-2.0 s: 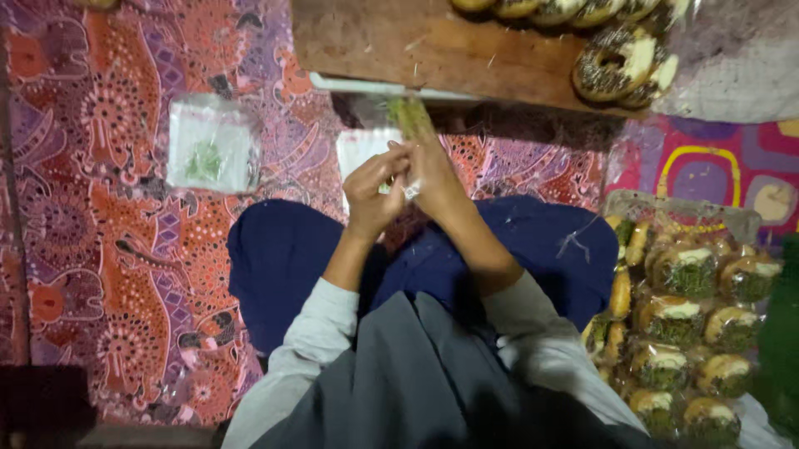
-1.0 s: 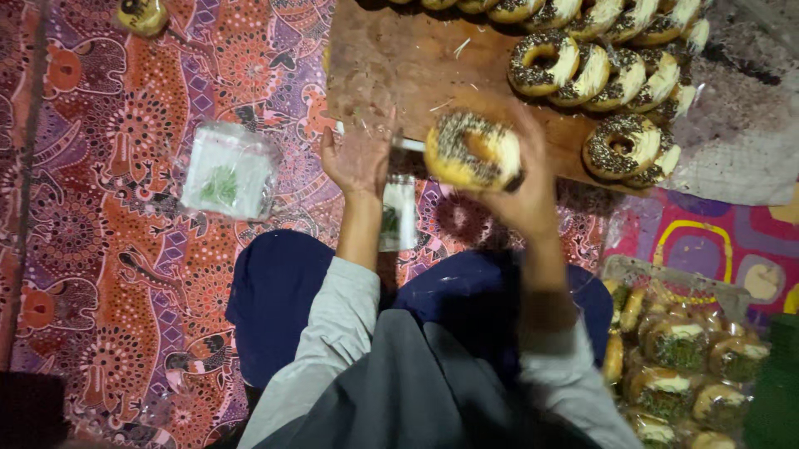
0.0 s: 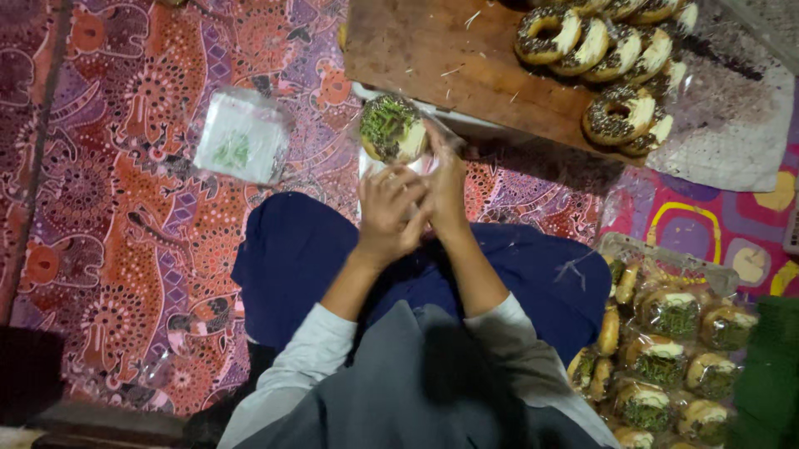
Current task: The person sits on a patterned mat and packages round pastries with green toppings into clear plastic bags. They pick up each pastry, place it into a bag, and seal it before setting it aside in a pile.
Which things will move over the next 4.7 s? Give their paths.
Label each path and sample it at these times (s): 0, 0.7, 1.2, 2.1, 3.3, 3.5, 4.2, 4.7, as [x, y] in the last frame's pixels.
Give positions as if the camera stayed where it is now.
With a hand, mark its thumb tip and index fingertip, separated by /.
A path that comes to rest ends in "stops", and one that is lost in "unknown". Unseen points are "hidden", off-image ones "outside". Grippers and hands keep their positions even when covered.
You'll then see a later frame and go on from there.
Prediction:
chocolate sprinkle donut with cream: [392, 130] [323, 270] [316, 270] [306, 275] [320, 262] [392, 226] [462, 214] [462, 214]
clear plastic bag with green logo: [392, 127] [320, 264] [319, 265] [308, 270] [320, 262] [392, 226] [462, 214] [462, 214]
clear plastic bag with green logo: [396, 186] [396, 186] [396, 186] [396, 186] [396, 186] [396, 186] [405, 195] [392, 207]
left hand: [427, 205]/[421, 184] [310, 262]/[287, 251] [288, 259]/[299, 258] [279, 258]/[287, 248] [294, 279]/[297, 292] [370, 233]/[366, 236] [407, 186]/[398, 169] [368, 197]/[359, 185]
right hand: [406, 162]/[423, 123] [325, 256]/[324, 252] [328, 269]/[333, 224] [383, 204]/[382, 198] [353, 254]/[363, 259] [399, 214]/[407, 201] [415, 180]/[411, 177] [465, 189]/[483, 177]

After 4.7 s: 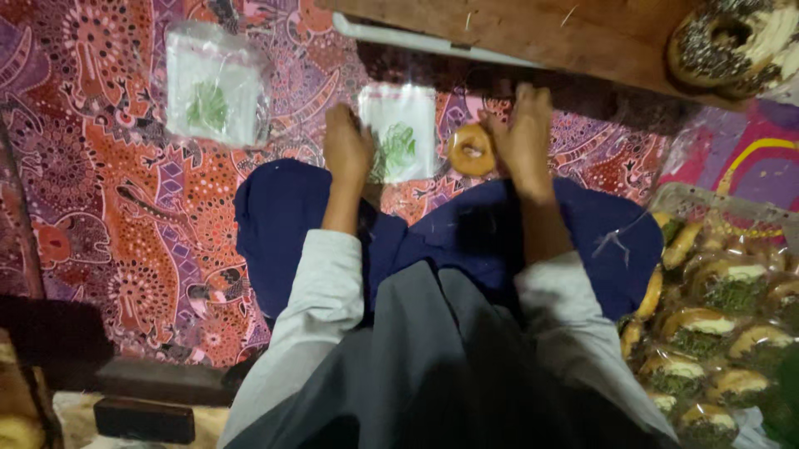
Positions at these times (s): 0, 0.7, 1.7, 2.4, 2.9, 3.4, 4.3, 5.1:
chocolate sprinkle donut with cream: hidden hidden outside [481, 50] [511, 12] [427, 99] [300, 255] [299, 224]
clear plastic bag with green logo: [397, 135] [356, 116] [408, 10] [438, 10] outside [426, 86] [303, 237] [305, 213]
left hand: [367, 125]/[354, 110] [366, 124]/[339, 88] outside outside [515, 101]/[442, 32] [452, 198]/[438, 154] [268, 219]/[292, 216] [259, 218]/[266, 204]
right hand: [488, 108]/[514, 90] [386, 131]/[384, 118] outside [466, 99]/[529, 20] [487, 72]/outside [429, 132]/[457, 66] [305, 247]/[303, 240] [316, 149]/[291, 117]

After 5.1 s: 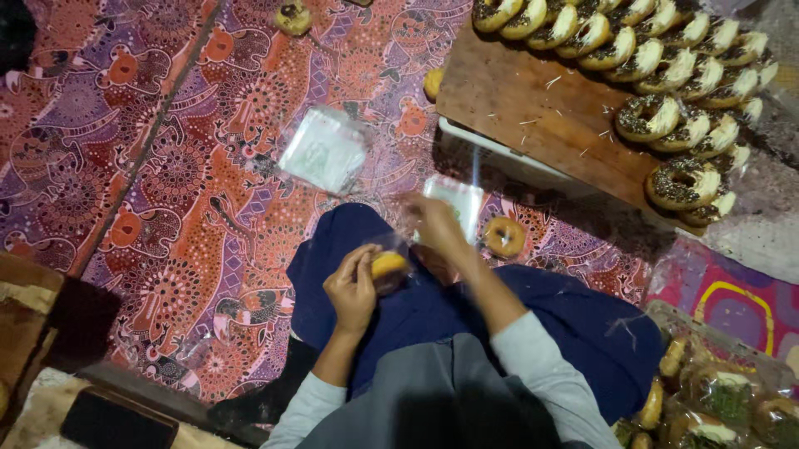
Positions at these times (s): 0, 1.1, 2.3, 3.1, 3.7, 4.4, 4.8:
chocolate sprinkle donut with cream: [387, 268] [367, 263] [477, 227] [655, 402] outside outside [692, 444]
clear plastic bag with green logo: [387, 264] [367, 263] [477, 227] [655, 402] outside outside [692, 444]
white plastic crate of bagged donuts: outside outside outside outside outside [661, 413] [648, 408]
left hand: [362, 254]/[368, 247] [340, 258]/[340, 277] [482, 235]/[485, 221] [615, 406]/[656, 425] [615, 384]/[629, 386] [637, 330]/[627, 318] [627, 313]/[607, 306]
right hand: [409, 222]/[399, 197] [390, 241]/[395, 246] [526, 222]/[521, 219] [711, 447]/[706, 422] outside outside outside

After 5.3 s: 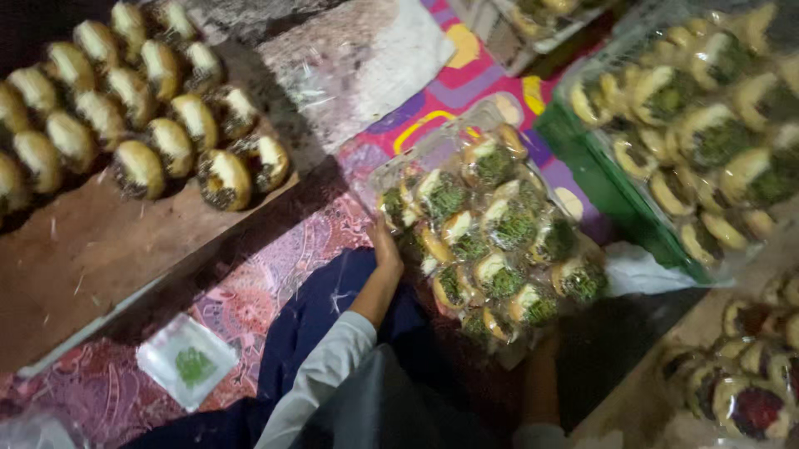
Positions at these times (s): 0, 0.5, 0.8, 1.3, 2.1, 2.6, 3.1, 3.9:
chocolate sprinkle donut with cream: [509, 222] [472, 230] [446, 233] [443, 226] [456, 216] [487, 246] [561, 336] [587, 387]
clear plastic bag with green logo: [509, 222] [472, 230] [446, 233] [443, 226] [456, 216] [487, 246] [561, 336] [587, 387]
white plastic crate of bagged donuts: [487, 227] [458, 222] [447, 223] [434, 230] [448, 209] [467, 242] [529, 326] [552, 387]
left hand: [375, 213]/[367, 212] [360, 179]/[359, 181] [348, 192]/[344, 194] [345, 200]/[340, 202] [344, 175]/[336, 174] [336, 224]/[324, 230] [400, 292]/[389, 299] [421, 330]/[414, 333]
right hand: [540, 316]/[541, 314] [522, 312]/[522, 310] [522, 311]/[521, 308] [526, 292]/[524, 290] [548, 280]/[545, 274] [588, 300]/[582, 291] [651, 413]/[639, 402] outside

